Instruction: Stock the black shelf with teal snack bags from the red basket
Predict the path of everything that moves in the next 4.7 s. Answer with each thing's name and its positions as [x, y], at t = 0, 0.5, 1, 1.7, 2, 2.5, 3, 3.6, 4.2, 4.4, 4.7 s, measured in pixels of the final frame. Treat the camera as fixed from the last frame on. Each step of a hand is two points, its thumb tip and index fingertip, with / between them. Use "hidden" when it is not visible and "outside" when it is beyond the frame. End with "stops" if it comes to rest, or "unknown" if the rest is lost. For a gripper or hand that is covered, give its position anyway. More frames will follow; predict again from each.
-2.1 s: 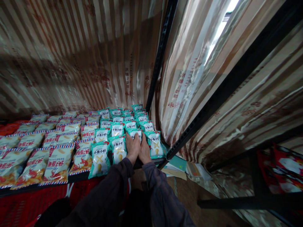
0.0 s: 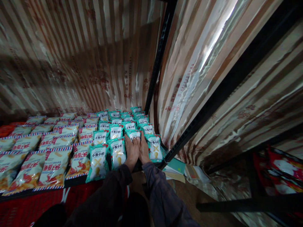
teal snack bag: [134, 139] [134, 138] [134, 139] [133, 140] [134, 140] [133, 146] stops
teal snack bag: [154, 148] [154, 148] [154, 148] [154, 148] [154, 148] [151, 144] [149, 142] [149, 141] [149, 142] [150, 143] [151, 144]
left hand: [135, 138]/[126, 134] [134, 136]/[126, 131] [136, 139]/[127, 134] [136, 144]/[130, 139] [136, 148]/[130, 140] [151, 152]/[148, 141] [149, 147]/[144, 136] [148, 147]/[144, 135] [150, 147]/[144, 136] [150, 148]/[144, 137] [150, 159]/[147, 145]
right hand: [138, 138]/[141, 131] [138, 138]/[140, 130] [138, 139]/[140, 131] [137, 141]/[138, 133] [146, 142]/[147, 132] [156, 137]/[161, 131] [154, 131]/[157, 128] [153, 129]/[151, 128] [157, 134]/[157, 130] [157, 135]/[157, 130] [159, 140]/[159, 132]

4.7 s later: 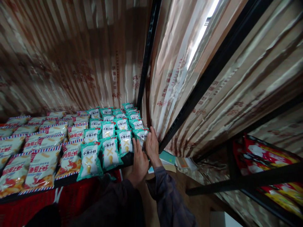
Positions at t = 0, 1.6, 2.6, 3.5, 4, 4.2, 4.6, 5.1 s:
teal snack bag: hidden [97, 188] [100, 186] [97, 191] [89, 198] [86, 202] [80, 210] outside
left hand: [142, 152]/[139, 139] [92, 206]/[91, 207] [102, 195]/[103, 187] [81, 195]/[84, 189] unknown
right hand: [150, 134]/[151, 127] [100, 207]/[98, 202] [102, 191]/[101, 186] [110, 182]/[111, 180] [97, 205]/[95, 203] unknown

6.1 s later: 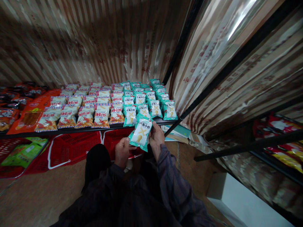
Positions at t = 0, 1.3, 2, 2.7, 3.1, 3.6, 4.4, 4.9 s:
teal snack bag: [141, 132] [134, 122] [131, 127] [135, 126] [137, 126] [135, 128] stops
left hand: [130, 137]/[132, 140] [123, 115]/[125, 115] [123, 111]/[122, 114] [124, 118]/[128, 111] [127, 116]/[128, 111] [128, 114]/[125, 115] [124, 111]/[123, 116] [122, 112]/[121, 116]
right hand: [153, 122]/[153, 123] [139, 136]/[138, 134] [140, 140]/[138, 137] [146, 141]/[141, 136] [147, 142]/[143, 135] [143, 142]/[140, 135] [136, 147]/[133, 146] [134, 151]/[129, 147]

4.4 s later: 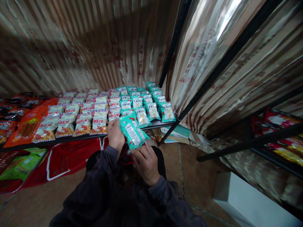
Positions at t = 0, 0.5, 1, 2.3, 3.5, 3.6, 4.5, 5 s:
teal snack bag: [132, 132] [131, 132] [132, 136] [141, 135] [136, 134] [138, 131] [147, 132] [150, 138]
left hand: [120, 117]/[120, 121] [119, 118]/[118, 122] [122, 120]/[121, 122] [137, 127]/[137, 125] [140, 131]/[133, 129] [140, 131]/[134, 130] [143, 137]/[141, 135] [146, 144]/[142, 136]
right hand: [135, 152]/[131, 152] [132, 157]/[127, 153] [143, 138]/[143, 128] [148, 136]/[148, 130] [147, 140]/[141, 132] [143, 141]/[141, 131] [153, 135]/[151, 128] [155, 141]/[152, 135]

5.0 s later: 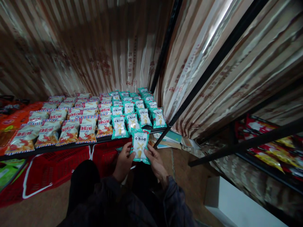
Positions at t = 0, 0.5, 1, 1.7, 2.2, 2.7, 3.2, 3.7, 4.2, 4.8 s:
teal snack bag: [140, 146] [150, 131] [149, 123] [147, 121] [147, 119] stops
left hand: [135, 152]/[132, 144] [148, 138]/[144, 130] [146, 130]/[145, 123] [145, 130]/[144, 123] [149, 126]/[150, 118] [154, 124]/[149, 115] [154, 123]/[150, 115] [152, 121]/[149, 113] [153, 119]/[145, 111] [153, 118]/[144, 113]
right hand: [145, 150]/[142, 143] [152, 136]/[156, 128] [152, 127]/[153, 122] [149, 127]/[149, 118] [150, 125]/[154, 116] [160, 120]/[161, 111] [157, 118]/[158, 112] [157, 117]/[159, 110] [156, 117]/[161, 110] [157, 113]/[163, 107]

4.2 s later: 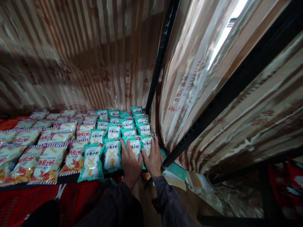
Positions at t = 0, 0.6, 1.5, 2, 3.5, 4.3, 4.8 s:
left hand: [139, 153]/[128, 140] [139, 151]/[129, 142] [137, 151]/[127, 141] [137, 149]/[129, 140] [141, 149]/[140, 138] [148, 139]/[144, 132] [151, 131]/[146, 126]
right hand: [144, 149]/[152, 139] [145, 143]/[155, 135] [147, 139]/[154, 138] [147, 141]/[154, 133] [148, 136]/[151, 130] [156, 131]/[155, 126] [155, 131]/[153, 128]

